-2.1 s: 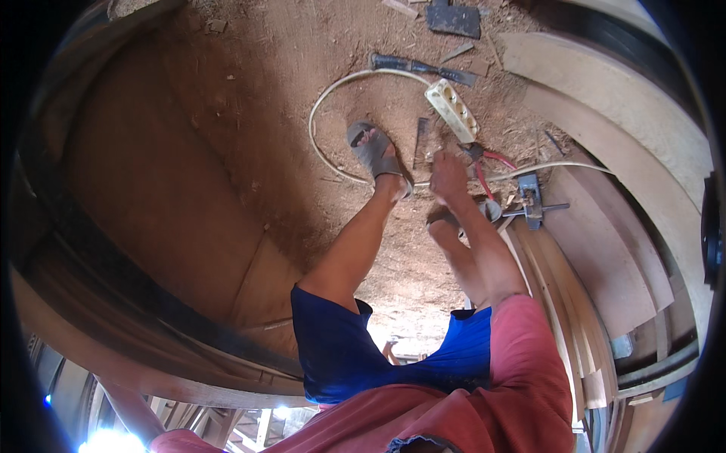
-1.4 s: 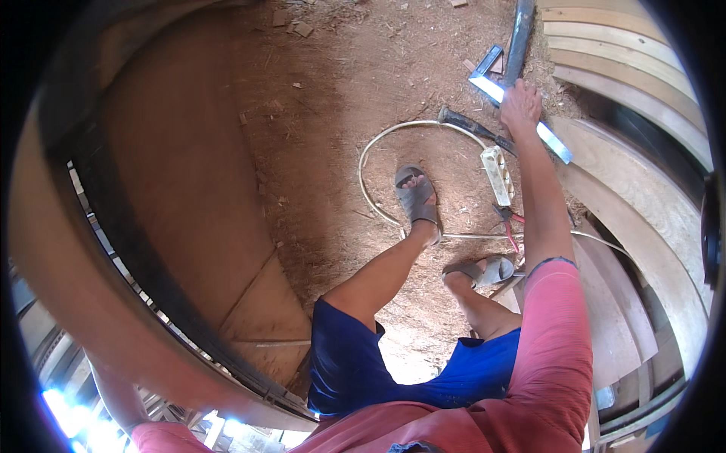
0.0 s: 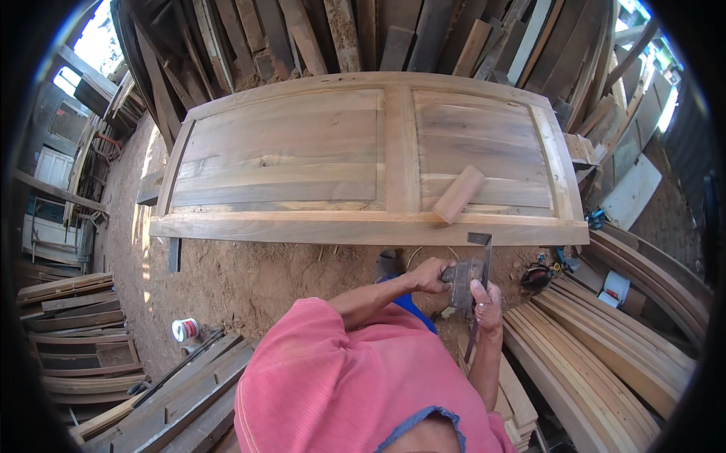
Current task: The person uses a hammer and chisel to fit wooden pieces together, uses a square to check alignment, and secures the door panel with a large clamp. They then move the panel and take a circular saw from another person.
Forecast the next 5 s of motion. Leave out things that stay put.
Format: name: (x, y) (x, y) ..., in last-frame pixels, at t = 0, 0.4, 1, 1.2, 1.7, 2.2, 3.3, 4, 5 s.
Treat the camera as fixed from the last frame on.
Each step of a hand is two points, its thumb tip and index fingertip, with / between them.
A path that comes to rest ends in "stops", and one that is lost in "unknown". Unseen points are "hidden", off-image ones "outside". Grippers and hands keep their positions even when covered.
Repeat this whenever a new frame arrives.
metal try square: (487, 267) (438, 195) (403, 200) (403, 200) (403, 200) (403, 200) (408, 217) (454, 114) (432, 121)
black-handled hatchet hammer: (454, 276) (373, 205) (335, 167) (353, 175) (356, 174) (403, 205) (330, 203) stops
left hand: (453, 287)/(455, 274) (373, 226)/(367, 217) (335, 181)/(329, 179) (339, 172)/(343, 167) (321, 110)/(318, 100) (319, 108)/(315, 99) (319, 127)/(315, 112) (331, 128)/(312, 122) (326, 132)/(308, 123)
right hand: (477, 281)/(469, 284) (434, 214)/(444, 217) (343, 172)/(346, 174) (357, 165)/(357, 169) (361, 167)/(362, 174) (410, 198)/(411, 206) (421, 189)/(432, 174) (480, 123)/(481, 129) (460, 122)/(460, 128)

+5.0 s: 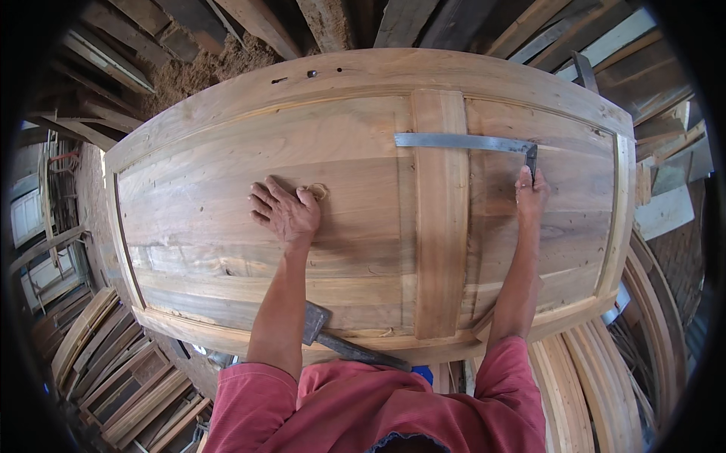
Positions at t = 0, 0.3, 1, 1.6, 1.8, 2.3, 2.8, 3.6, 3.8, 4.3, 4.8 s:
metal try square: (474, 142) (476, 142) (431, 129) (179, 162) (158, 156) (159, 154) (159, 155) (178, 254) (179, 264) (180, 272) (184, 272)
right hand: (524, 166)/(522, 177) (526, 166)/(523, 178) (468, 208)/(461, 206) (192, 193)/(195, 195) (165, 174)/(168, 177) (163, 172)/(166, 175) (163, 171)/(166, 175) (190, 274)/(191, 277) (193, 288)/(193, 288) (191, 300)/(192, 298) (194, 301)/(195, 299)

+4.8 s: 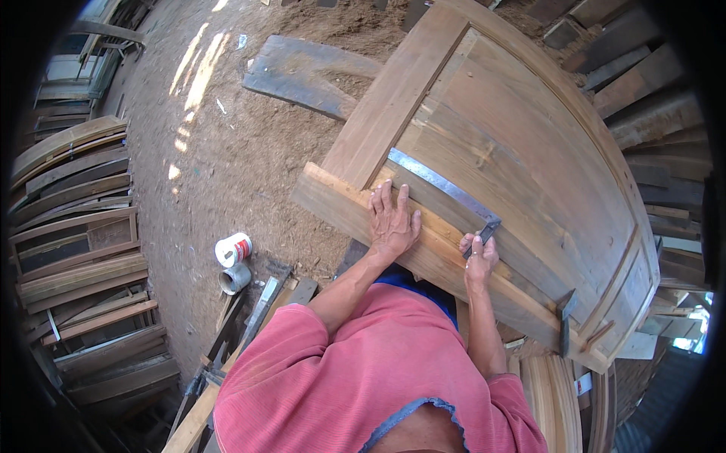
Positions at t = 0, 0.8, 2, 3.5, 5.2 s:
metal try square: (453, 190) (489, 287) (423, 272) (508, 333) (506, 329)
left hand: (416, 214)/(405, 186) (437, 212)/(451, 172) (426, 188)/(449, 175) (425, 171)/(441, 144) (418, 129)/(398, 103)
right hand: (477, 236)/(476, 234) (484, 330)/(480, 324) (406, 308)/(396, 310) (488, 353)/(478, 353) (498, 357)/(488, 363)

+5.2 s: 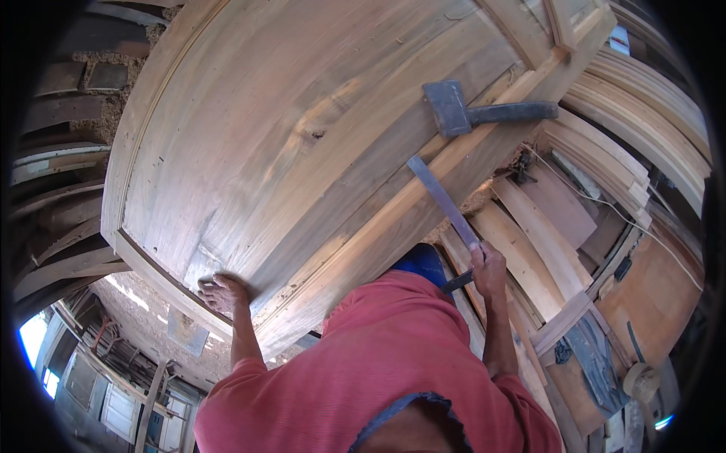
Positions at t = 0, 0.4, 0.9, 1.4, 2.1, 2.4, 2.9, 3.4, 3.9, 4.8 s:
metal try square: (449, 210) (504, 158) outside outside outside outside outside outside outside (271, 45)
left hand: (213, 274)/(198, 283) (219, 268)/(201, 276) (243, 79)/(210, 73) (250, 21)/(236, 10) outside outside outside outside (175, 122)/(160, 121) (133, 214)/(126, 219)
right hand: (475, 245)/(476, 258) (522, 210)/(516, 220) (453, 29)/(451, 13) (414, 4)/outside outside outside outside outside outside (310, 65)/(304, 51)

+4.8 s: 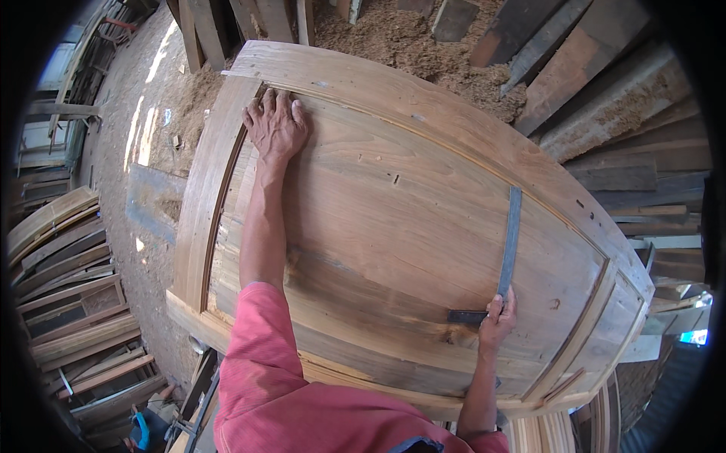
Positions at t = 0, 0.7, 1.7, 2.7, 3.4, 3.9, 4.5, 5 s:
metal try square: (509, 251) (491, 252) (442, 337) (333, 319) (311, 340) (280, 338) (260, 239) (224, 261)
left hand: (297, 105)/(287, 90) (304, 107)/(302, 94) (303, 337)/(280, 315) (202, 283)/(197, 261) (213, 290)/(218, 274) (221, 318)/(226, 297) (166, 326)/(167, 324) (206, 325)/(208, 324)
right hand: (498, 298)/(507, 285) (472, 297)/(490, 276) (424, 359)/(434, 351) (319, 339)/(340, 338) (292, 349)/(305, 349) (265, 344)/(277, 344) (251, 255)/(272, 257) (203, 248)/(212, 241)

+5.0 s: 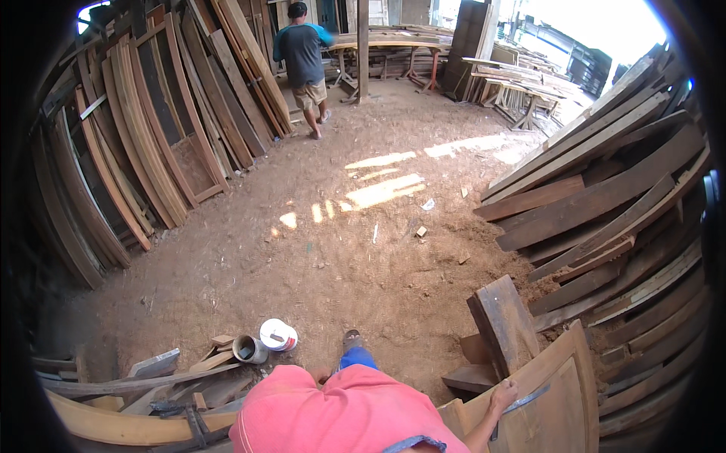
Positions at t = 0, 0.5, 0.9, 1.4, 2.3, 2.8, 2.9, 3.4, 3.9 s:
green circular saw: (306, 53) (306, 53) (306, 53) (306, 53) (306, 53) (306, 53) (306, 53) (307, 60) (308, 91)
left hand: (328, 381)/(325, 379) (385, 300)/(387, 295) (334, 209)/(324, 210) (329, 133)/(326, 135) (342, 107)/(341, 110) (320, 82)/(321, 89) (313, 80)/(317, 90) (308, 93)/(313, 92) (314, 126)/(315, 129)
right hand: (508, 381)/(512, 382) (396, 302)/(395, 305) (398, 274)/(401, 269) (420, 221)/(422, 225) (371, 136)/(372, 139) (329, 84)/(329, 85) (322, 76)/(323, 78) (317, 83)/(321, 85) (321, 109)/(309, 111)

